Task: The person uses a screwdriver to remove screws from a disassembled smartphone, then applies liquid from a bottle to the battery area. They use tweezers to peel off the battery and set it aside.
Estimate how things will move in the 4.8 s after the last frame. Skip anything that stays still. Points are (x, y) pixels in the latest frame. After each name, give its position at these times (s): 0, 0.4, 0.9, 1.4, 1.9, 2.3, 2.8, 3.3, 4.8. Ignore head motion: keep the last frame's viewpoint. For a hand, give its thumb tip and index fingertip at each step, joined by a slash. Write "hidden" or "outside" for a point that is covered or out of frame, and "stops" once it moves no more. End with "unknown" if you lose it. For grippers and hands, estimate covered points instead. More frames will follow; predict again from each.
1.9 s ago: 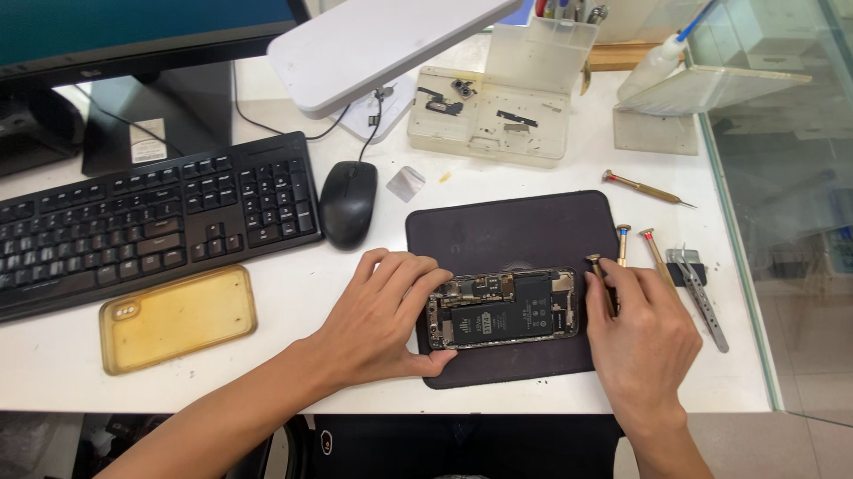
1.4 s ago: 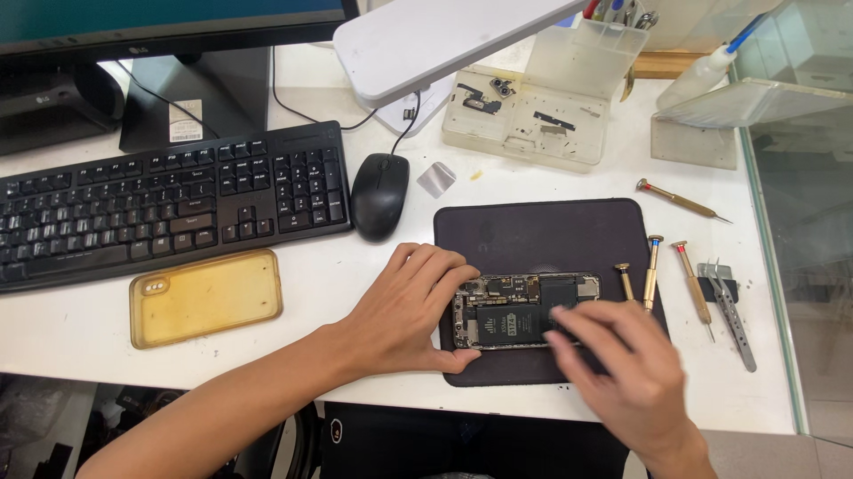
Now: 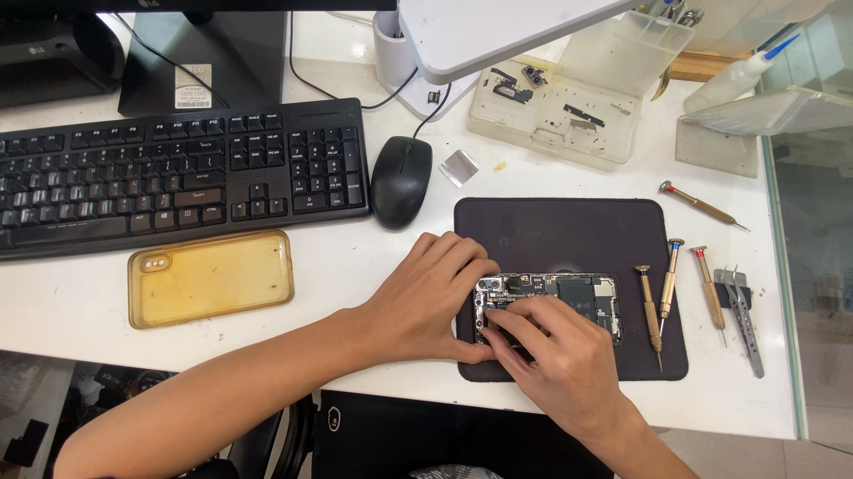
opened smartphone: (546, 309) (546, 308) (550, 297) (556, 289) (541, 308) (536, 306) (545, 314) (547, 324) (546, 324)
metal tweezers: (745, 325) (745, 325) (745, 325) (745, 325) (779, 306) hidden hidden hidden (820, 309)
black and silver VTECH pry card: (732, 289) (732, 289) (732, 289) (732, 289) (732, 289) (734, 277) (733, 267) (655, 274) (567, 264)
left hand: (486, 353)/(490, 276) (487, 359)/(489, 275) (526, 368)/(487, 271) (586, 407)/(597, 328) (520, 354)/(536, 265) (519, 353)/(520, 269) (557, 359)/(509, 286) (561, 384)/(518, 262) (478, 394)/(557, 243)
right hand: (487, 331)/(497, 315) (509, 337)/(518, 316) (574, 354)/(595, 316) (759, 292)/(773, 256) (766, 309)/(789, 279) (752, 313)/(745, 267) (747, 296)/(751, 261) (696, 275)/(679, 244) (584, 264)/(570, 242)

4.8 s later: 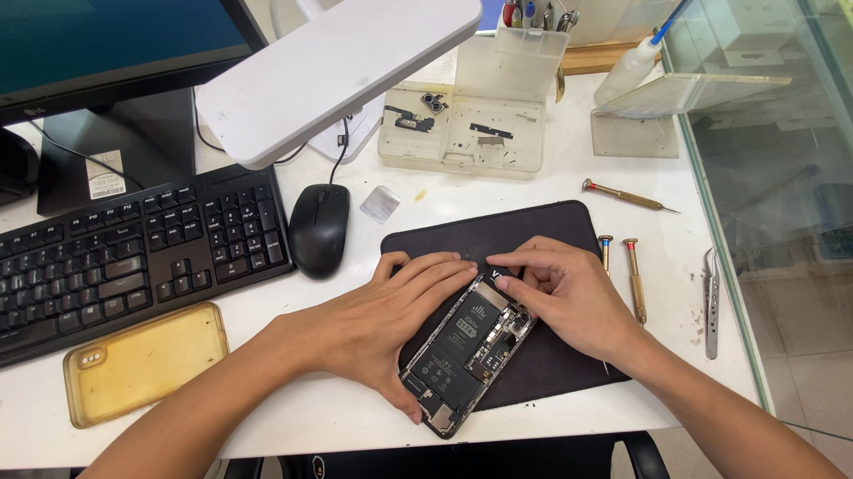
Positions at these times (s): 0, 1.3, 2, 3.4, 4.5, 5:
opened smartphone: (467, 354) (465, 354) (465, 353) (470, 370) (504, 364) (509, 362)
black and silver VTECH pry card: (496, 283) (500, 286) (513, 288) stops
squeeze bottle with blue nozzle: (628, 71) (628, 71) (628, 71) (607, 79) (562, 233) (601, 290)
left hand: (407, 435)/(466, 273) (406, 436)/(468, 276) (411, 431)/(467, 273) (455, 316)/(450, 276) (466, 445)/(472, 357) (478, 385)/(482, 323)
right hand: (500, 286)/(487, 265) (516, 270)/(505, 254) (576, 267)/(562, 246) (612, 51)/(645, 20) (553, 254)/(556, 208) (591, 319)/(596, 253)

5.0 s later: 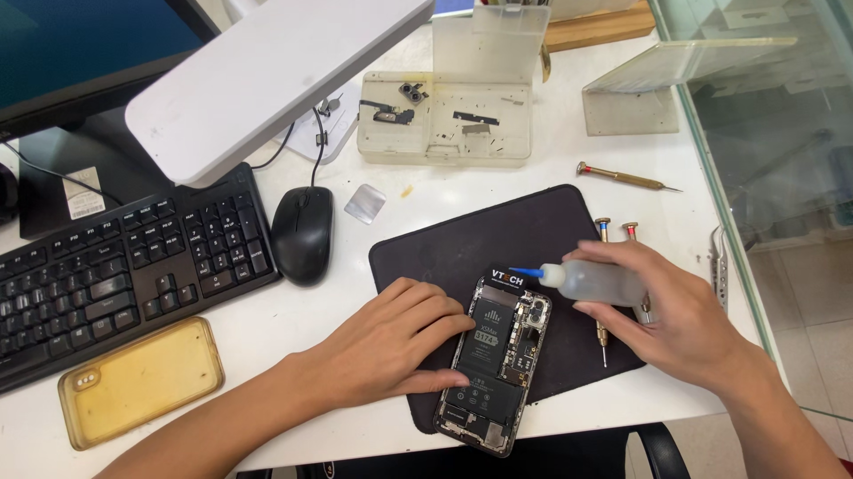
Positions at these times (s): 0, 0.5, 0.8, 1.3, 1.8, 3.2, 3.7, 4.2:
squeeze bottle with blue nozzle: (592, 281) (583, 301) (580, 300) (578, 304) (580, 303) (576, 305) (589, 299) (659, 218)
right hand: (583, 312)/(583, 242) (578, 327)/(568, 286) (576, 326)/(561, 285) (573, 330)/(559, 290) (576, 329)/(560, 289) (572, 333)/(556, 293) (583, 329)/(573, 282) (643, 243)/(668, 185)

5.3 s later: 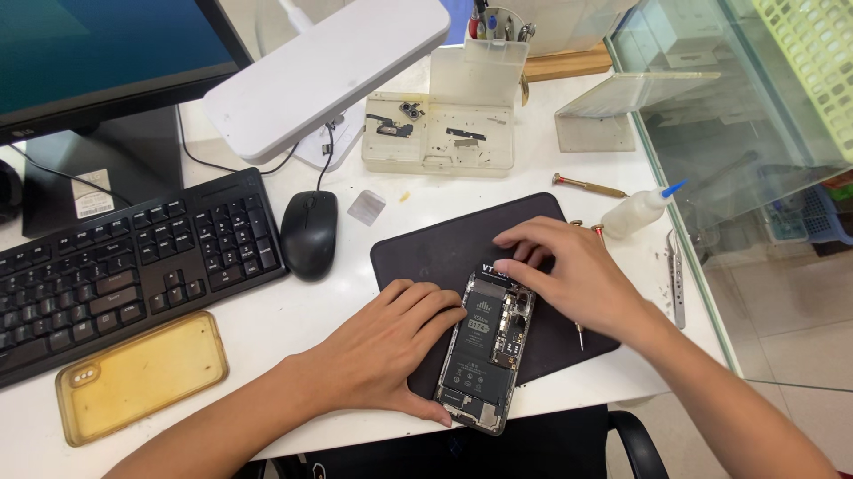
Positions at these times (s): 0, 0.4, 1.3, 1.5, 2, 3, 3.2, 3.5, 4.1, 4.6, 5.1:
opened smartphone: (485, 353) (488, 352) (485, 352) (484, 352) (486, 355) (484, 355) (486, 354) (485, 356) (486, 355) (483, 352) (474, 339)
left hand: (447, 431)/(454, 310) (449, 431)/(454, 310) (448, 436)/(458, 312) (446, 436)/(458, 312) (446, 435)/(456, 311) (446, 434)/(448, 322) (447, 434)/(449, 322) (446, 435)/(448, 322) (446, 433)/(450, 319) (433, 420)/(452, 313) (473, 423)/(447, 296)
right hand: (505, 267)/(505, 244) (496, 271)/(497, 265) (493, 274)/(502, 256) (491, 274)/(500, 257) (496, 278)/(497, 266) (493, 276)/(492, 268) (496, 278)/(500, 273) (493, 280)/(497, 265) (490, 278)/(504, 262) (496, 275)/(504, 267) (514, 263)/(508, 254)

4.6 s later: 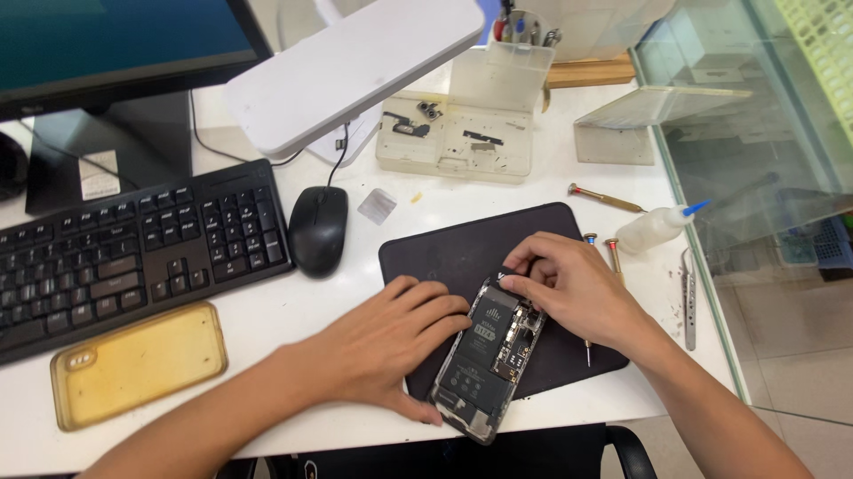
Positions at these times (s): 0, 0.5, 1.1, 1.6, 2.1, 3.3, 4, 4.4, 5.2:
opened smartphone: (489, 359) (481, 346) (466, 340) (468, 336) (470, 338) (471, 343) (473, 348) (476, 350) (479, 351)
black and silver VTECH pry card: (505, 285) (514, 276) (499, 296) (489, 299) (481, 304) (480, 305) (482, 297) stops
left hand: (436, 426)/(460, 319) (476, 431)/(456, 301) (418, 395)/(451, 297) (423, 389)/(455, 281) (425, 391)/(454, 276) (428, 396)/(455, 281) (429, 400)/(458, 288) (432, 398)/(458, 304) (434, 402)/(470, 308)
right hand: (505, 282)/(513, 274) (524, 271)/(518, 262) (506, 306)/(498, 289) (496, 312)/(490, 294) (490, 319)/(484, 302) (485, 317)/(484, 301) (481, 296)/(473, 280) (480, 295)/(477, 273) (477, 301)/(494, 275)

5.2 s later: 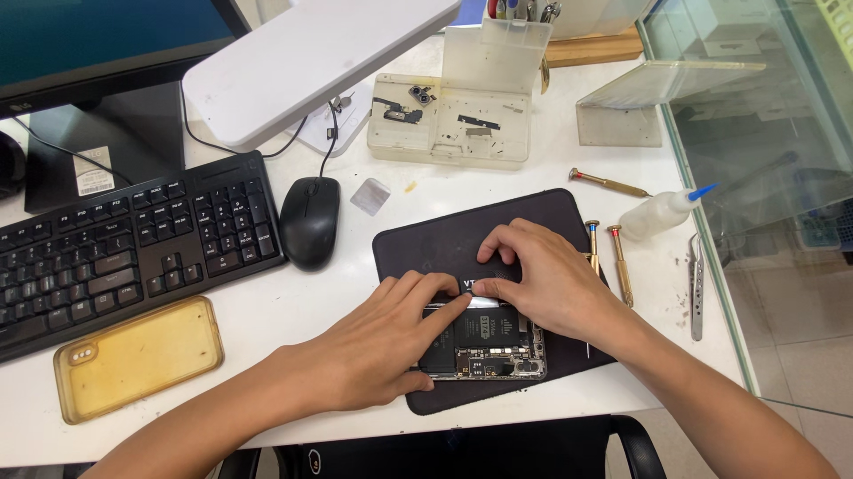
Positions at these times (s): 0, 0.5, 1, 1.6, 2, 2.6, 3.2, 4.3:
black and silver VTECH pry card: (482, 290) (481, 291) (479, 292) (481, 293) (478, 291) (457, 305) (449, 304) (447, 304)
left hand: (427, 395)/(464, 300) (423, 400)/(461, 303) (422, 398)/(465, 303) (419, 399)/(468, 304) (414, 402)/(466, 308) (415, 398)/(424, 279) (412, 397)/(421, 275) (411, 397)/(419, 272)
right hand: (471, 292)/(490, 265) (517, 342)/(509, 314) (509, 337)/(508, 309) (507, 319)/(511, 317) (488, 286)/(482, 259) (451, 317)/(451, 297) (448, 318)/(445, 299) (444, 317)/(440, 298)

